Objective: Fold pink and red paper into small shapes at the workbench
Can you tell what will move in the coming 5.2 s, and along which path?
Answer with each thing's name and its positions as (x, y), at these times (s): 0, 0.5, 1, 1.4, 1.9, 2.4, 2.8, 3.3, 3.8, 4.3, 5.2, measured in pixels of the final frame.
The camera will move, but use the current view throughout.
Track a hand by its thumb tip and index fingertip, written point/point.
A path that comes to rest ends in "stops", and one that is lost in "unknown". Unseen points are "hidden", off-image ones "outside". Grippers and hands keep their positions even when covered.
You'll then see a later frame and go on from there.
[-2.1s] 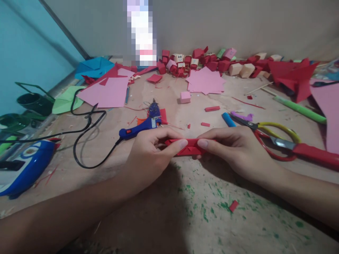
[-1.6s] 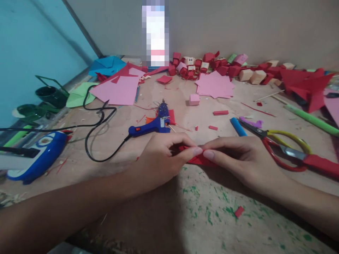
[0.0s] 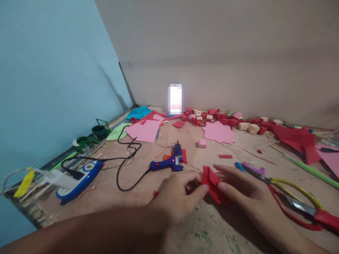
red folded origami paper: (213, 185) (217, 194) (215, 205) (211, 199) (213, 204) (213, 198) (208, 189) (210, 192) (210, 192) (212, 189) (217, 184)
left hand: (208, 188)/(209, 195) (207, 188)/(207, 194) (209, 195)/(212, 195) (207, 190)/(206, 188) (208, 192)/(209, 192) (210, 189)/(211, 188) (209, 192)/(210, 183) (205, 182)/(206, 187) (205, 184)/(204, 191) (205, 178)/(203, 183) (209, 189)/(210, 194)
right hand: (216, 183)/(211, 170) (221, 183)/(215, 182) (216, 189)/(211, 195) (214, 189)/(210, 198) (215, 193)/(212, 199) (214, 188)/(211, 188) (209, 188)/(208, 189) (212, 185)/(212, 194) (213, 185)/(212, 193) (218, 182)/(217, 192) (219, 185)/(223, 197)

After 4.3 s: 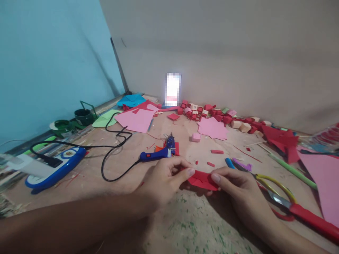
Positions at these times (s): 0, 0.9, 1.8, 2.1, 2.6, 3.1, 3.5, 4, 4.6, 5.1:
red folded origami paper: (202, 180) (208, 176) (204, 176) (203, 178) (203, 181) (205, 184) (202, 187) (203, 188) (204, 190) (202, 195)
left hand: (196, 169)/(194, 174) (199, 180)/(199, 185) (203, 192)/(198, 189) (204, 192)/(195, 185) (199, 183)/(196, 176) (201, 188)/(198, 187) (197, 183)/(194, 182) (198, 183)/(197, 181) (202, 187)/(201, 191) (204, 188)/(200, 185)
right hand: (210, 174)/(207, 183) (210, 177)/(212, 188) (201, 192)/(203, 184) (201, 192)/(202, 186) (206, 178)/(202, 181) (205, 179)/(203, 186) (202, 181)/(201, 187) (204, 179)/(202, 182) (204, 182)/(200, 186) (201, 187)/(198, 192)

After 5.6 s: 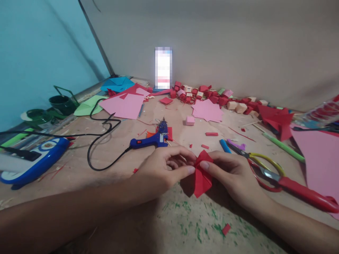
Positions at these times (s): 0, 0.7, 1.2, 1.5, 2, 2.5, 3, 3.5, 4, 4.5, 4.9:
red folded origami paper: (201, 174) (203, 178) (199, 178) (198, 171) (191, 169) (192, 172) (191, 173) (194, 175) (191, 173) (191, 177) (190, 183)
left hand: (195, 170)/(197, 163) (198, 169)/(196, 169) (199, 169)/(194, 169) (191, 165)/(189, 166) (192, 161)/(194, 161) (193, 164)/(195, 165) (193, 165)/(197, 164) (194, 169)/(197, 169) (193, 163)/(195, 165) (192, 166)/(196, 168) (190, 170)/(193, 173)
right hand: (197, 162)/(196, 169) (197, 167)/(200, 178) (195, 168)/(198, 179) (199, 162)/(196, 167) (199, 163)/(198, 164) (195, 165)/(197, 168) (196, 168)/(196, 168) (196, 166)/(200, 168) (199, 165)/(197, 158) (196, 165)/(196, 168) (191, 173)/(192, 173)

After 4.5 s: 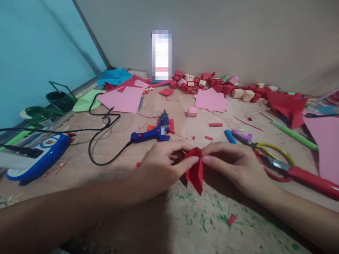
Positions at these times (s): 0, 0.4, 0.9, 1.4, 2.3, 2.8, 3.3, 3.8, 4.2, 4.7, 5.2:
red folded origami paper: (195, 169) (194, 176) (204, 175) (203, 170) (204, 173) (202, 174) (207, 167) (207, 167) (204, 170) (199, 165) (200, 164)
left hand: (196, 158)/(200, 161) (194, 162)/(197, 166) (198, 167)/(198, 164) (195, 161)/(194, 165) (196, 162)/(197, 165) (193, 161)/(195, 163) (197, 161)/(200, 158) (200, 162)/(198, 161) (197, 161)/(196, 160) (189, 159)/(194, 158) (193, 157)/(192, 157)
right hand: (200, 157)/(200, 160) (196, 165)/(196, 166) (203, 159)/(198, 163) (202, 157)/(199, 160) (200, 160)/(198, 164) (203, 161)/(196, 166) (203, 155)/(199, 159) (200, 159)/(195, 162) (199, 160)/(195, 161) (203, 157)/(197, 157) (202, 156)/(197, 147)

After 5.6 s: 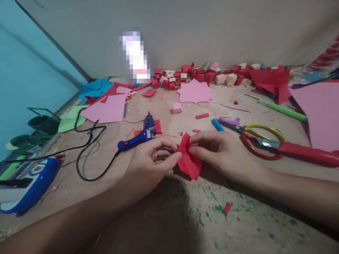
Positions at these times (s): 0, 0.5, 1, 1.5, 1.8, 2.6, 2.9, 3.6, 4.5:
red folded origami paper: (188, 157) (190, 158) (190, 163) (190, 162) (190, 168) (193, 160) (196, 160) (195, 159) (193, 161)
left hand: (182, 154)/(178, 152) (181, 155)/(181, 154) (181, 156)/(186, 160) (179, 156)/(183, 159) (180, 158)/(183, 160) (183, 160)/(183, 152) (186, 161)/(186, 157) (187, 162)/(182, 153) (186, 157)/(183, 157)
right hand: (189, 150)/(183, 151) (187, 149)/(184, 157) (187, 152)/(192, 165) (186, 150)/(184, 157) (187, 155)/(182, 160) (186, 150)/(186, 155) (184, 155)/(185, 160) (183, 155)/(189, 160) (185, 154)/(188, 162)

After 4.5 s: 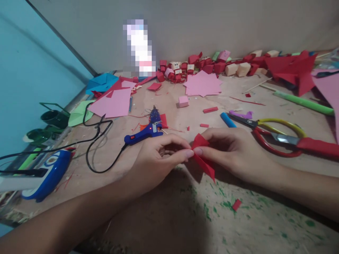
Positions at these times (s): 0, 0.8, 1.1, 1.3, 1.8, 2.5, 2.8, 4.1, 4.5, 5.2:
red folded origami paper: (202, 157) (198, 159) (196, 160) (193, 156) (188, 150) (193, 153) (193, 155) (187, 156) (190, 151) (189, 151)
left hand: (194, 152)/(190, 152) (190, 148)/(190, 151) (194, 156)/(189, 149) (186, 154)/(187, 147) (184, 143)/(180, 144) (187, 151)/(181, 147) (194, 153)/(190, 143) (190, 149)/(189, 146) (187, 147)/(187, 147) (188, 144)/(184, 144)
right hand: (193, 149)/(196, 157) (195, 146)/(199, 161) (194, 146)/(194, 154) (195, 143)/(193, 153) (192, 149)/(197, 146) (194, 147)/(198, 148) (192, 151)/(201, 148) (191, 149)/(192, 154) (193, 147)/(196, 148) (191, 147)/(196, 150)

